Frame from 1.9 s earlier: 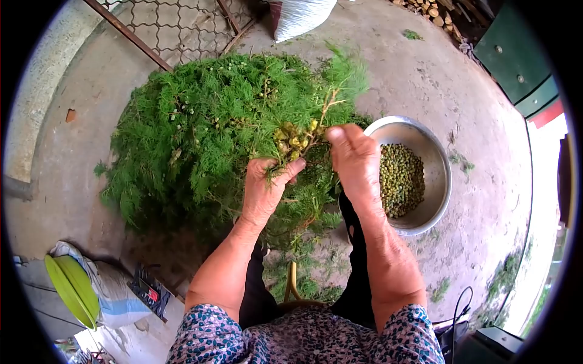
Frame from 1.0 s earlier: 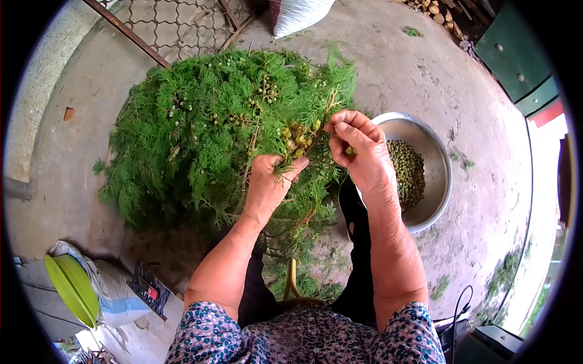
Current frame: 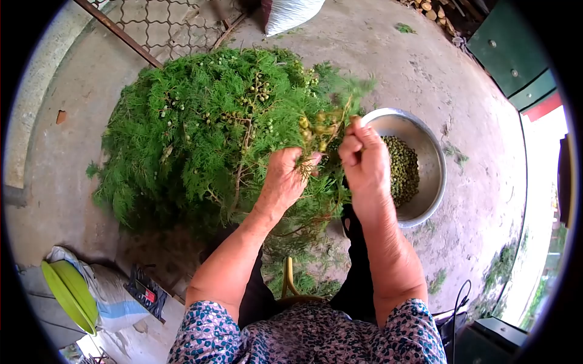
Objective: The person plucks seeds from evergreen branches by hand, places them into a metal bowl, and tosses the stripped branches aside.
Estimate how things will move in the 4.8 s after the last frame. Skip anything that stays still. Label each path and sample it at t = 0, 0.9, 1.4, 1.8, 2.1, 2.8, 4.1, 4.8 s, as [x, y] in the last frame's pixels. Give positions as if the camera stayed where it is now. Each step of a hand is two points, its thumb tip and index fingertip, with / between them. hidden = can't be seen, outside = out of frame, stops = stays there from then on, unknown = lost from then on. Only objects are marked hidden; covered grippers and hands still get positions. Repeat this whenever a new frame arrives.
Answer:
left hand: [321, 156]/[318, 165] [309, 152]/[308, 160] [318, 159]/[315, 164] [318, 159]/[313, 171] [315, 159]/[314, 168] [316, 158]/[311, 170] [310, 157]/[305, 170] [310, 158]/[307, 167]
right hand: [363, 118]/[361, 120] [438, 133]/[442, 130] [333, 136]/[336, 116] [355, 120]/[347, 122] [360, 121]/[349, 121] [375, 113]/[366, 108] [345, 129]/[339, 132] [379, 119]/[369, 125]

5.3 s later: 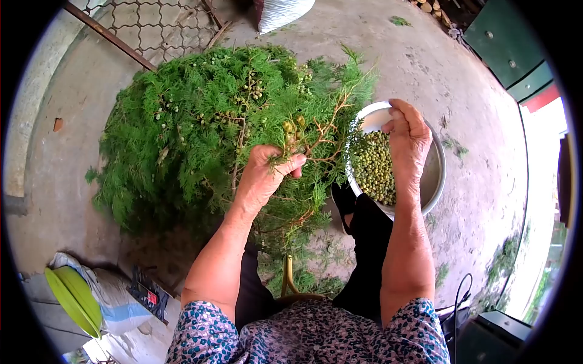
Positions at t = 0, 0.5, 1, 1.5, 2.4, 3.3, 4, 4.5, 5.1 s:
evergreen branch with seed cones: [303, 130] [309, 144] [308, 149] [307, 143] [299, 135] [295, 139] [283, 131] [288, 135] [290, 150]
left hand: [304, 161]/[298, 172] [303, 168]/[287, 177] [287, 172]/[289, 173] [299, 168]/[292, 169] [303, 154]/[297, 156] [300, 157]/[291, 159] [282, 144]/[277, 154] [290, 150]/[285, 153] [290, 155]/[289, 150]
right hand: [394, 117]/[388, 104] [331, 152]/[336, 141] [332, 150]/[337, 147] [329, 144]/[334, 137] [323, 140]/[314, 129] [314, 138]/[314, 126] [354, 109]/[339, 108] [305, 134]/[301, 120] [318, 122]/[309, 134]

